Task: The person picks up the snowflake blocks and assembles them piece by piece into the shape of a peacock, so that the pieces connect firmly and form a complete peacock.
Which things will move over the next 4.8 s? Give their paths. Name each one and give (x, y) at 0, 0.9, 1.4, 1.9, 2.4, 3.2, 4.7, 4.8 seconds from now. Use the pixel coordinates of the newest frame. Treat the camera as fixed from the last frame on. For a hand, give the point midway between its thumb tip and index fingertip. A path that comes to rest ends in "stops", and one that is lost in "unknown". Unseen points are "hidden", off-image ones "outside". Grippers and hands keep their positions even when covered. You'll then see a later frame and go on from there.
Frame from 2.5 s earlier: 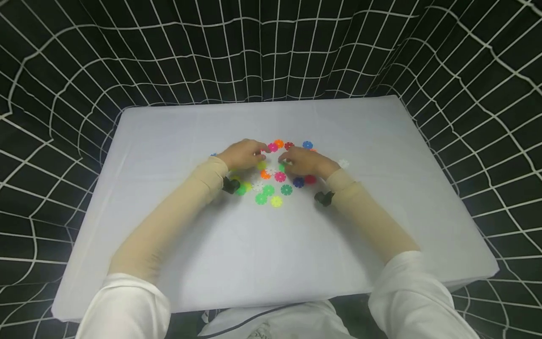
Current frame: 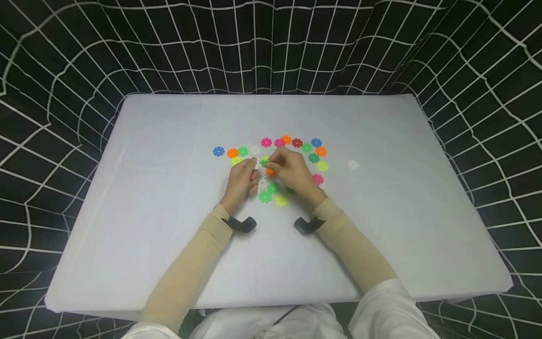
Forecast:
light green snowflake block: (264, 163) (261, 163) (255, 155) (258, 159) (258, 165) (250, 159) (243, 159) (243, 160)
pink snowflake block: (286, 176) (286, 176) (286, 173) (263, 165) (262, 171) (257, 158) (251, 155) (250, 155)
light green snowflake block: (273, 188) (273, 188) (273, 188) (273, 188) (273, 188) (271, 188) (258, 158) (257, 157)
left hand: (260, 165) (257, 166) (256, 169) (260, 172) (261, 178) (259, 170) stops
right hand: (273, 165) (277, 162) (289, 175) (271, 167) (270, 172) (277, 189) (267, 195) (268, 197)

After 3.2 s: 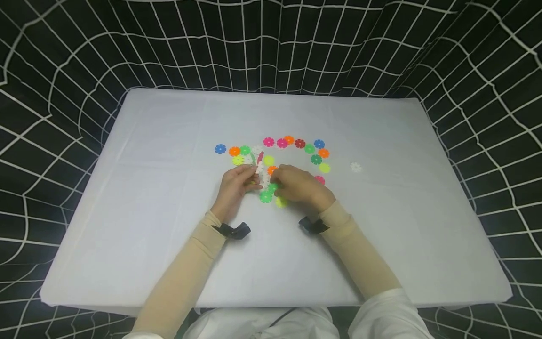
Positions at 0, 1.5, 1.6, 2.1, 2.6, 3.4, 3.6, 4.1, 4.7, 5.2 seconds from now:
light green snowflake block: (253, 158) (246, 158) (245, 159) (246, 159) (246, 160) (246, 160) (246, 160) (248, 164) (246, 160) (242, 160)
pink snowflake block: (260, 157) (254, 154) (253, 154) (254, 156) (253, 157) (253, 158) (252, 158) (255, 160) (252, 156) (248, 156)
light green snowflake block: (273, 188) (261, 157) (260, 156) (261, 157) (260, 159) (260, 160) (260, 160) (262, 162) (260, 158) (255, 156)
light green snowflake block: (266, 197) (266, 197) (264, 196) (268, 164) (265, 164) (265, 165) (266, 165) (266, 168) (264, 164) (260, 161)
orange snowflake block: (272, 170) (272, 170) (272, 170) (272, 170) (272, 170) hidden hidden hidden (273, 172) (261, 167)
right hand: (279, 189) (269, 195) (270, 197) (273, 166) (271, 166) (271, 168) (272, 166) (271, 170) (280, 172) (266, 172)

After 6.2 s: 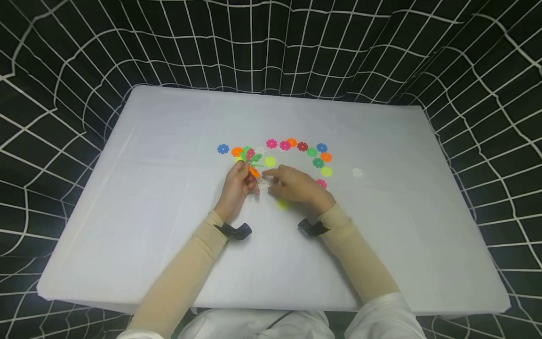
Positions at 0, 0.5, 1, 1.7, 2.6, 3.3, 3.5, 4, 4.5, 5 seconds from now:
pink snowflake block: (251, 153) (251, 154) (251, 154) (249, 153) (245, 153) (240, 152) (239, 152) (240, 152) (241, 151) (258, 160)
light green snowflake block: (257, 157) (258, 159) (258, 157) (257, 155) (252, 152) (248, 148) (248, 148) (250, 151) (248, 151) (265, 163)
light green snowflake block: (258, 165) (259, 166) (260, 165) (260, 162) (257, 158) (255, 152) (255, 152) (257, 155) (253, 157) (266, 170)
orange snowflake block: (254, 172) (255, 173) (257, 172) (257, 170) (255, 165) (255, 160) (256, 160) (257, 164) (252, 165) (261, 178)
white snowflake block: (265, 178) (279, 163) (273, 162) (270, 160) (266, 155) (261, 146) (261, 146) (265, 151) (262, 155) (274, 173)
white snowflake block: (264, 186) (264, 186) (264, 186) (264, 186) (264, 186) (268, 161) (267, 162) (266, 165) (260, 169) (266, 185)
yellow snowflake block: (283, 203) (283, 203) (283, 203) (283, 203) (283, 203) (283, 203) (283, 203) (283, 203) (281, 203) (289, 165)
right hand: (272, 183) (279, 167) (275, 163) (275, 159) (272, 181) (274, 160) (273, 161) (270, 166) (285, 201) (288, 169)

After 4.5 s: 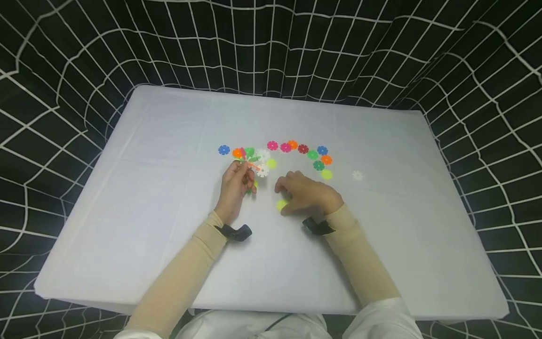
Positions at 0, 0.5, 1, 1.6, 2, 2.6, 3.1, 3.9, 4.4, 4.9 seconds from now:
white snowflake block: (246, 160) (259, 170) (262, 173) (263, 174) (258, 168) (260, 172) (262, 173) (263, 174) (263, 174) (267, 180)
light green snowflake block: (248, 163) (252, 165) (257, 165) (259, 163) (255, 160) (263, 163) (264, 163) (266, 166) (267, 166) (271, 172)
pink snowflake block: (242, 153) (259, 161) (265, 163) (267, 164) (262, 160) (269, 167) (270, 169) (271, 171) (272, 171) (275, 178)
light green snowflake block: (250, 153) (266, 165) (271, 169) (272, 169) (267, 165) (269, 175) (270, 176) (270, 179) (271, 178) (273, 185)
light green snowflake block: (255, 158) (267, 171) (271, 178) (271, 179) (264, 175) (263, 181) (265, 182) (265, 183) (265, 184) (268, 189)
orange snowflake block: (253, 167) (262, 179) (265, 182) (265, 182) (258, 178) (256, 181) (257, 182) (258, 184) (257, 183) (260, 187)
white snowflake block: (263, 156) (275, 174) (279, 181) (279, 183) (272, 179) (267, 188) (268, 191) (268, 193) (268, 193) (268, 200)
white snowflake block: (262, 170) (268, 186) (270, 192) (268, 191) (261, 187) (253, 191) (254, 191) (254, 193) stops
yellow snowflake block: (282, 204) (290, 167) (280, 165) (279, 167) (276, 164) (278, 177) (279, 179) (280, 183) (279, 183) (281, 191)
dark green snowflake block: (296, 197) (296, 197) (296, 197) (296, 197) (296, 197) (291, 171) (282, 166) (282, 168) (282, 169) (286, 177)
dark blue snowflake block: hidden hidden (309, 189) (309, 189) (309, 189) (309, 189) (309, 189) (309, 189) (303, 180) (290, 160)
left hand: (253, 166) (260, 176) (263, 179) (267, 176) (261, 171) (266, 173) (267, 174) (268, 175) (268, 175) (271, 180)
right hand: (285, 203) (289, 171) (282, 160) (282, 162) (298, 189) (294, 170) (287, 161) (292, 163) (310, 182) (296, 159)

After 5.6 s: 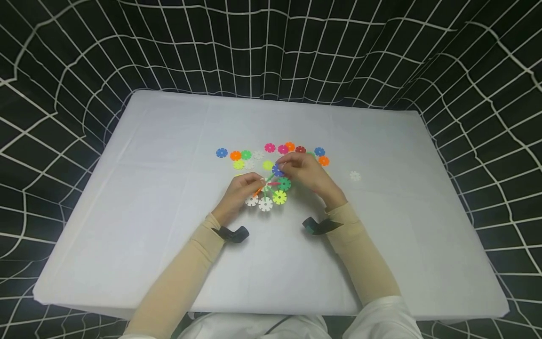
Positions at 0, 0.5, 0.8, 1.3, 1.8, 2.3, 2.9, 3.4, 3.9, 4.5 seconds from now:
light green snowflake block: (271, 177) (270, 176) (267, 174) (267, 172) (266, 172) (267, 175) (269, 178) (269, 177) (268, 176) (263, 166)
pink snowflake block: (275, 184) (275, 183) (272, 180) (271, 178) (271, 178) (272, 182) (273, 186) (272, 184) (272, 184) (268, 171)
white snowflake block: (265, 204) (265, 203) (265, 201) (265, 200) (264, 199) (261, 202) (261, 205) (261, 203) (260, 203) (271, 193)
yellow snowflake block: (279, 197) (280, 196) (279, 192) (278, 191) (277, 191) (276, 196) (276, 199) (276, 198) (275, 197) (280, 180)
dark green snowflake block: (285, 184) (284, 183) (283, 179) (282, 177) (281, 177) (282, 182) (283, 186) (283, 184) (282, 184) (278, 165)
dark blue snowflake block: (279, 169) (277, 170) (273, 166) (272, 165) (272, 165) (275, 168) (277, 172) (277, 170) (276, 171) (265, 157)
dark green snowflake block: (317, 166) (317, 166) (317, 166) (317, 166) (316, 167) (285, 160) (285, 164) (284, 165) (283, 164) (269, 147)
right hand: (283, 167) (281, 165) (300, 156) (325, 160) (321, 166) (292, 160) (290, 165) (290, 164) (289, 165) (285, 184)

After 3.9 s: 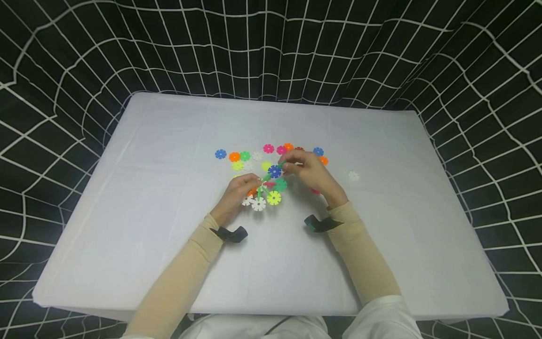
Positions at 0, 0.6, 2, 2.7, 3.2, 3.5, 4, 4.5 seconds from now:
light green snowflake block: (267, 177) (261, 167) (266, 176) (264, 173) (268, 178) stops
pink snowflake block: (270, 185) (266, 172) (269, 184) stops
white snowflake block: (258, 203) (269, 193) (257, 203) (259, 201) (258, 205) (259, 205) (262, 207) (261, 203)
yellow snowflake block: (274, 198) (279, 180) (273, 196) stops
dark green snowflake block: (280, 185) (276, 166) (279, 183) (279, 179) (281, 185) stops
dark blue snowflake block: (274, 171) (263, 158) (274, 169) (271, 166) (275, 171) stops
dark green snowflake block: (281, 165) (267, 148) (288, 163) (284, 159) (284, 164) stops
right hand: (287, 165) (284, 185) (289, 166) stops

